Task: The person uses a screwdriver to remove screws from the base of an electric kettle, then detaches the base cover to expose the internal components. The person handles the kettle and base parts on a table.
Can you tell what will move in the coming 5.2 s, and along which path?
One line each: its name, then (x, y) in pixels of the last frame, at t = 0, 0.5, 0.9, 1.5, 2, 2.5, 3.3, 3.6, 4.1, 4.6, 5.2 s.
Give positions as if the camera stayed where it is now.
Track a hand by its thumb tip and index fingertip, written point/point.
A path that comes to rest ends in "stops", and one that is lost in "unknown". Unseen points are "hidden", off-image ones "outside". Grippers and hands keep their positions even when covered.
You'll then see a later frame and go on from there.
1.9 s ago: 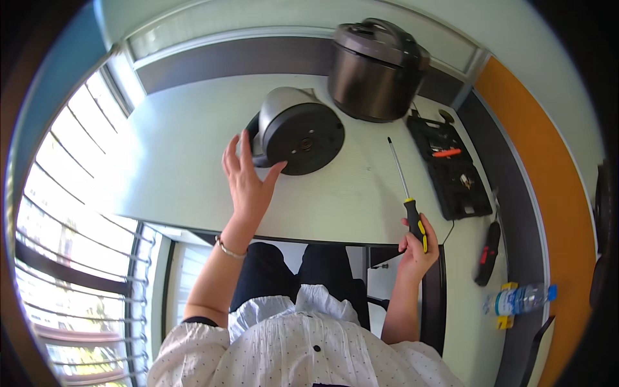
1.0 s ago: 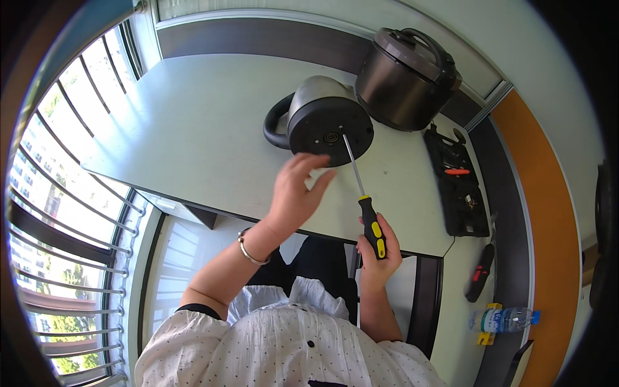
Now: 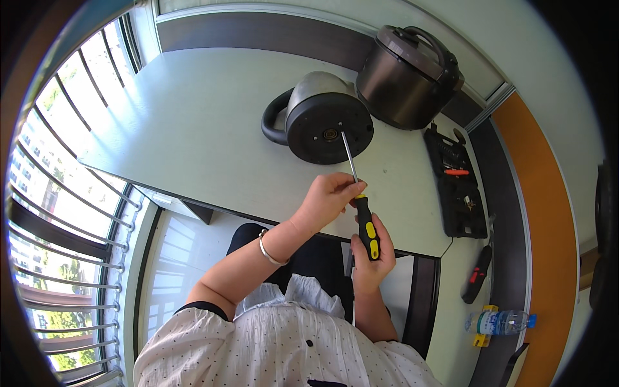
black and yellow screwdriver: (361, 200) (362, 199) (361, 199) (362, 197) (359, 195) (367, 194) (378, 189) (378, 190) (364, 195) (357, 197) (361, 191)
left hand: (362, 186)/(363, 188) (363, 185)/(364, 189) (363, 186)/(363, 190) (365, 184)/(360, 190) (361, 177)/(356, 183) (369, 175)/(363, 183) (333, 139)/(321, 107) (317, 132)/(308, 95) (306, 130)/(302, 95) (306, 130)/(302, 94) (361, 167)/(346, 176)
right hand: (353, 238)/(371, 218) (357, 237)/(375, 215) (353, 238)/(371, 217) (359, 234)/(374, 210) (349, 235)/(370, 209) (364, 235)/(382, 214) (375, 228)/(396, 206) (380, 228)/(394, 206) (365, 233)/(384, 208) (356, 234)/(369, 208) (357, 228)/(376, 206)

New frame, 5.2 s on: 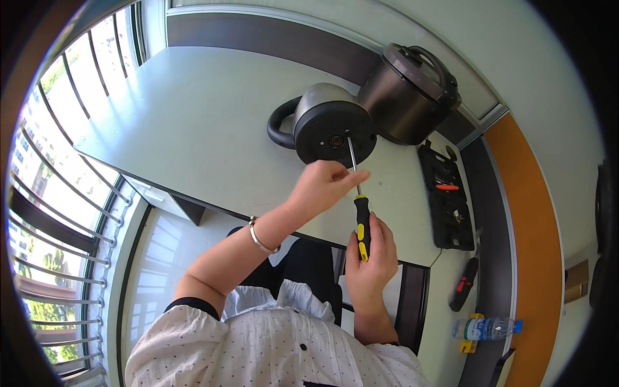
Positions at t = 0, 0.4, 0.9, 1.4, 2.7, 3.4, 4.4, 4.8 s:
left hand: (362, 177)/(346, 185) (368, 180)/(364, 195) (362, 176)/(362, 192) (363, 175)/(358, 186) (358, 179)/(361, 189) (364, 172)/(359, 182) (360, 165)/(356, 178) (364, 169)/(360, 181)
right hand: (356, 235)/(375, 214) (357, 241)/(388, 216) (351, 242)/(369, 215) (347, 240)/(365, 214) (347, 241)/(364, 218) (349, 235)/(368, 209) (344, 242)/(364, 219) (350, 243)/(369, 221)

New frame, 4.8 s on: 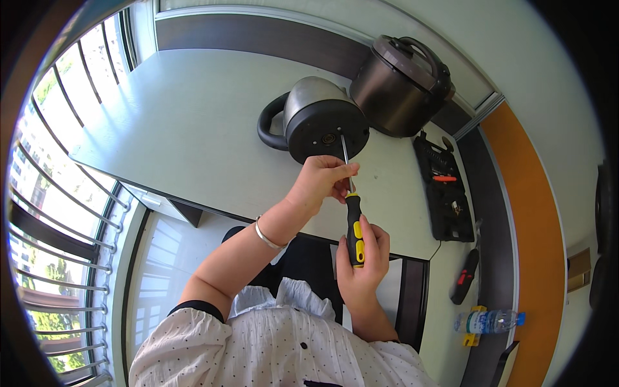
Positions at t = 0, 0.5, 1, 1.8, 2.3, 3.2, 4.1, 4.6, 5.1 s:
black and yellow screwdriver: (353, 197) (353, 196) (354, 196) (362, 191) (375, 188) (347, 194) (335, 196) (329, 196) (328, 198)
left hand: (357, 164)/(354, 176) (356, 161)/(353, 174) (357, 160)/(354, 173) (361, 161)/(357, 172) (308, 135)/(304, 103) (349, 160)/(345, 177) (335, 158)/(337, 170) stops
right hand: (345, 240)/(363, 216) (345, 239)/(363, 215) (346, 238)/(369, 211) (352, 232)/(374, 204) (379, 228)/(386, 201) (344, 235)/(370, 203) (326, 247)/(336, 211) (313, 242)/(343, 207) (315, 239)/(339, 206)

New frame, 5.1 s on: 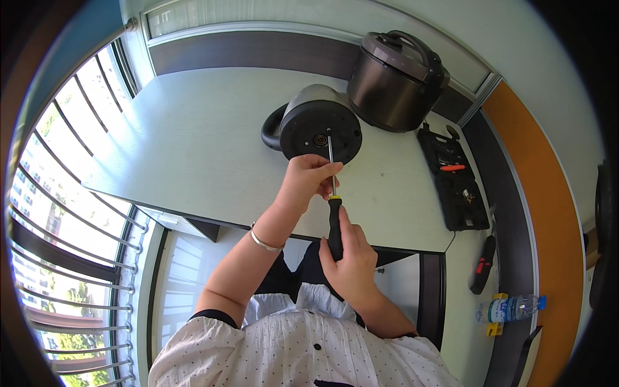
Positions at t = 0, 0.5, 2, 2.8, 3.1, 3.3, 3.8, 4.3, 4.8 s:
right hand: (326, 242)/(346, 208) (333, 242)/(351, 208) (329, 239)/(348, 208) (324, 243)/(346, 208) (316, 251)/(343, 214) (315, 252)/(339, 215) (316, 253)/(340, 214) (316, 252)/(339, 214) (322, 252)/(335, 212)

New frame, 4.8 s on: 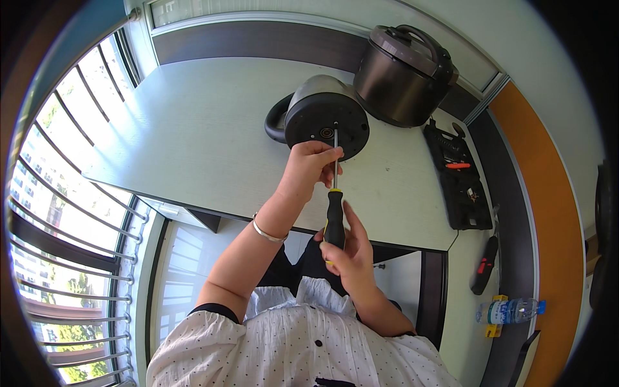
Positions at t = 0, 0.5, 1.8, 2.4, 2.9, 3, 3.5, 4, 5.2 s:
black and yellow screwdriver: (335, 193) (335, 193) (356, 215) (358, 213) (346, 202) (345, 200) (350, 199) (347, 198) (351, 195)
left hand: (340, 148)/(342, 156) (343, 149)/(338, 161) (328, 130)/(330, 123) (327, 123)/(324, 124) (342, 163)/(346, 172) (345, 165)/(348, 172) (352, 166)/(353, 173) (349, 164)/(350, 171) (350, 160)/(351, 171)
right hand: (325, 246)/(339, 206) (317, 242)/(347, 206) (345, 253)/(368, 225) (343, 253)/(364, 223) (335, 243)/(356, 210) (334, 242)/(354, 209) (338, 241)/(357, 208) (334, 239)/(355, 207) (340, 238)/(361, 204)

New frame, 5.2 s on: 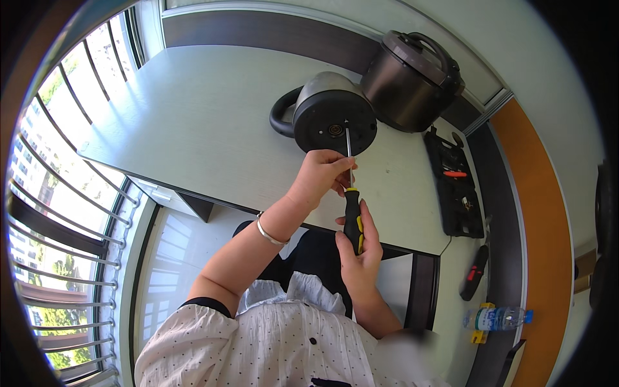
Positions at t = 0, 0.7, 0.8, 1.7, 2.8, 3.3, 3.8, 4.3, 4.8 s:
black and yellow screwdriver: (352, 193) (354, 198) (355, 202) (405, 220) (367, 231) (337, 207) (335, 200) (332, 199) (325, 198)
left hand: (354, 158)/(354, 169) (351, 157)/(352, 171) (341, 149)/(345, 163) (354, 183)/(357, 180) (349, 190)/(350, 189) (329, 162)/(331, 168) (327, 157)/(331, 163) (327, 155)/(330, 161) (324, 153)/(323, 163)
right hand: (338, 235)/(361, 202) (348, 237)/(362, 209) (349, 241)/(365, 214) (390, 254)/(410, 232) (364, 268)/(378, 240) (333, 244)/(348, 217) (331, 238)/(346, 211) (332, 241)/(348, 208) (317, 240)/(339, 205)

